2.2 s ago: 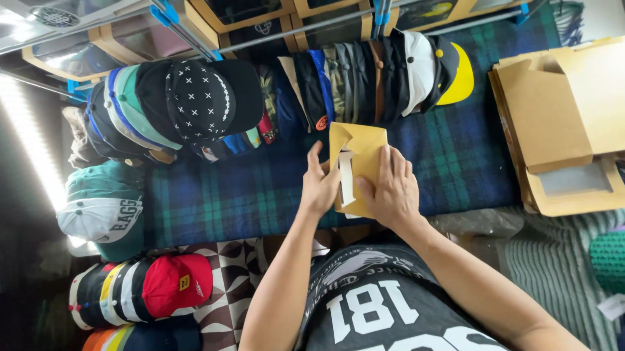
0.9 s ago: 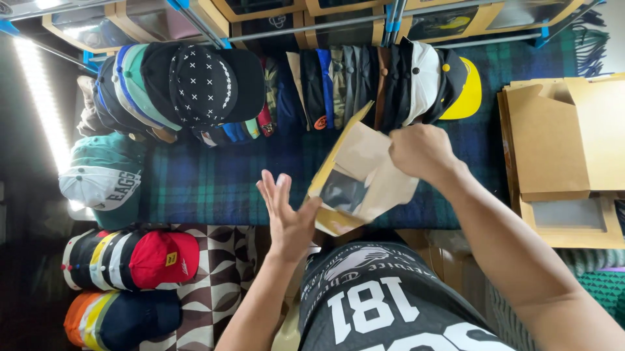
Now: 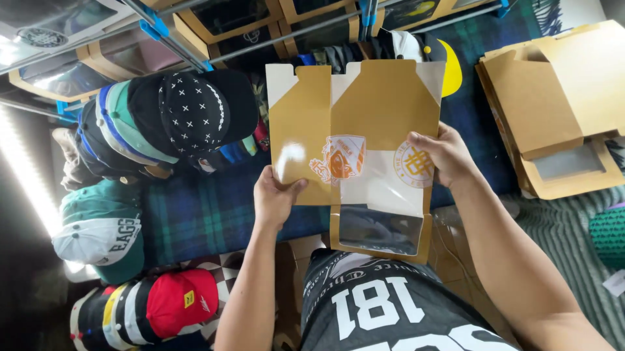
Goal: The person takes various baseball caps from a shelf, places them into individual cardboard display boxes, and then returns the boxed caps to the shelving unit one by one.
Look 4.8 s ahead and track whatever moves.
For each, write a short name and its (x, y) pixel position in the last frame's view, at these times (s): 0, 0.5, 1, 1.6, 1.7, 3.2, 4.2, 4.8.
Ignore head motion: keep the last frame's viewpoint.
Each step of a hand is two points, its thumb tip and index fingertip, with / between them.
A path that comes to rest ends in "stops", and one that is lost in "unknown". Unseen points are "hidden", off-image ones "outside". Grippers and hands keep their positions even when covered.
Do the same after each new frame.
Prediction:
glossy gold window box: (356, 146) (352, 142) (367, 156) outside outside (586, 92) stops
left hand: (308, 180)/(289, 171) (296, 181)/(292, 170) (318, 167)/(307, 159) (388, 202)/(378, 183) (387, 209)/(379, 187) (350, 181)/(345, 164) unknown
right hand: (404, 140)/(410, 129) (396, 178)/(403, 164) (413, 196)/(419, 178) outside outside (462, 98)/(487, 58) unknown

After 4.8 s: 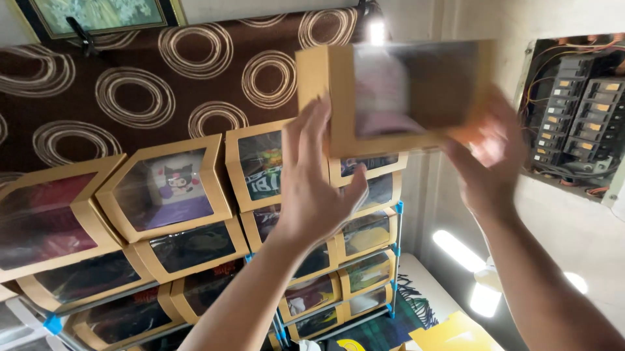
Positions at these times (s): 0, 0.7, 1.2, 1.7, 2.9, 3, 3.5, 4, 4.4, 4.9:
brown cardboard window box: (395, 98) outside outside outside outside outside outside outside outside outside
pink and white cap: (383, 96) outside outside outside outside outside outside outside outside outside
left hand: (358, 169)/(325, 103) outside outside outside outside outside outside outside outside outside
right hand: (443, 141)/(493, 91) outside outside outside outside outside outside outside outside outside

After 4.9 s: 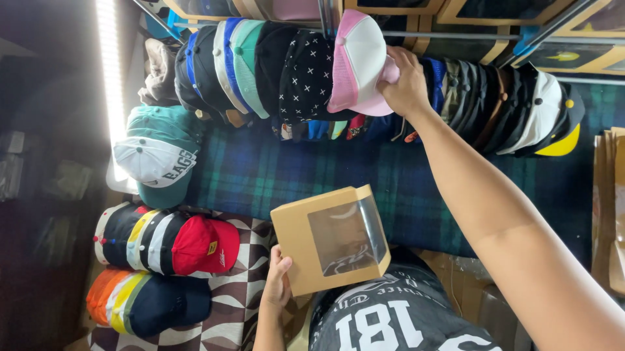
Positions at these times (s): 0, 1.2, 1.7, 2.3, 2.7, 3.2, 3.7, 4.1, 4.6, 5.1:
brown cardboard window box: (329, 240) (348, 235) (369, 212) (425, 210) (438, 209) (441, 204) (487, 222) (500, 219) (519, 208) (524, 174)
pink and white cap: (361, 66) (356, 74) (354, 79) stops
left hand: (289, 260)/(289, 250) (314, 248)/(303, 237) (341, 225)/(321, 207) (426, 218)/(401, 179) (433, 210)/(421, 166) (412, 198)/(409, 178) (448, 207)/(465, 183) (428, 246)/(433, 223) (452, 199)/(435, 183) (454, 201)/(444, 168)
right hand: (383, 84)/(385, 47) (381, 117)/(388, 65) (357, 210)/(378, 182) (431, 215)/(456, 198) (445, 207)/(483, 181) (461, 225)/(481, 192) (517, 224)/(517, 171) (550, 201)/(539, 194) outside/(614, 220) (569, 213)/(565, 205)

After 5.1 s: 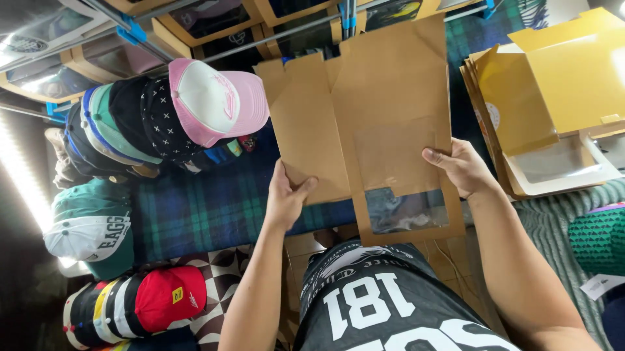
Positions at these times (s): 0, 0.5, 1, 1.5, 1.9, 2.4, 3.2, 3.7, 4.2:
glossy gold window box: (555, 102) (555, 102) (555, 102) (555, 102) (555, 102) (460, 126) hidden hidden hidden
brown cardboard window box: (366, 132) (392, 128) outside (570, 93) (567, 96) (566, 91) (555, 90) (545, 94) (546, 95)
left hand: (316, 177)/(298, 152) (338, 166)/(321, 147) (389, 175)/(372, 149) (387, 196)/(373, 173) (468, 167)/(467, 146) (523, 137)/(497, 122) (525, 130)/(505, 104) (523, 127)/(511, 99) (527, 134)/(513, 99)
right hand: (420, 150)/(418, 144) (455, 147)/(449, 139) outside (488, 133)/(510, 115) (487, 132)/(515, 115) (566, 94)/(600, 78) (576, 88)/outside (575, 91)/(594, 76) (582, 88)/(611, 71)

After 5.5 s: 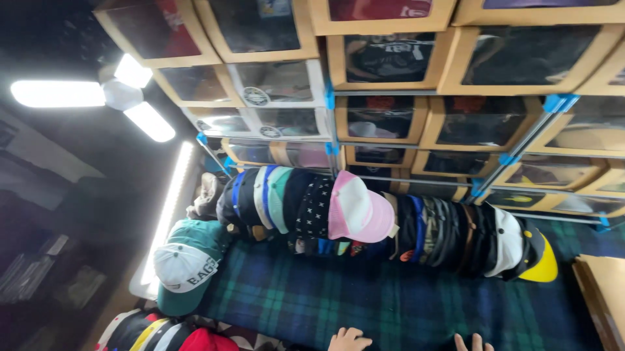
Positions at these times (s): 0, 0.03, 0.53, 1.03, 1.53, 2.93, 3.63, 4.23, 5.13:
brown cardboard window box: (158, 29) (158, 29) (158, 29) (173, 14) (129, 21) (408, 305) (430, 298) (425, 296) (439, 307)
red cap with white lettering: (171, 29) (171, 29) (171, 29) (186, 17) (143, 24) (403, 305) (425, 302) (418, 300) (434, 311)
left hand: (370, 349)/(373, 337) (367, 348)/(371, 336) (160, 72)/(141, 73) (143, 37)/(125, 35) (107, 52)/(98, 54) (395, 348)/(361, 314) (413, 345)/(385, 301) outside/(378, 296) (422, 322)/(395, 277)

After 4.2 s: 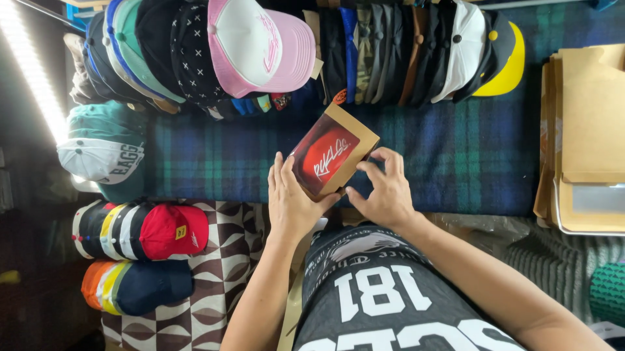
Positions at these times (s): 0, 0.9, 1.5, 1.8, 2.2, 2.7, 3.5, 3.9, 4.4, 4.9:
brown cardboard window box: (332, 153) (346, 163) (383, 203) (355, 189) (270, 207) (290, 209) (337, 184) (397, 193) (411, 199) (409, 212)
red cap with white lettering: (329, 156) (346, 164) (370, 196) (371, 188) (417, 91) (290, 37) stops
left hand: (338, 202)/(290, 158) (330, 180)/(305, 134) (316, 198)/(313, 169) (289, 202)/(292, 174) (230, 232)/(239, 217) (252, 225)/(254, 208) (327, 186)/(307, 146) (389, 194)/(375, 152) (375, 197)/(367, 148) (378, 206)/(380, 177)
right hand: (349, 187)/(362, 169) (367, 174)/(369, 173) (401, 183)/(402, 179) (414, 178)/(417, 174) (463, 99)/(459, 99) (313, 49)/(338, 10) (365, 174)/(377, 140) (401, 195)/(440, 147) (407, 194)/(445, 151) (397, 213)/(430, 157)

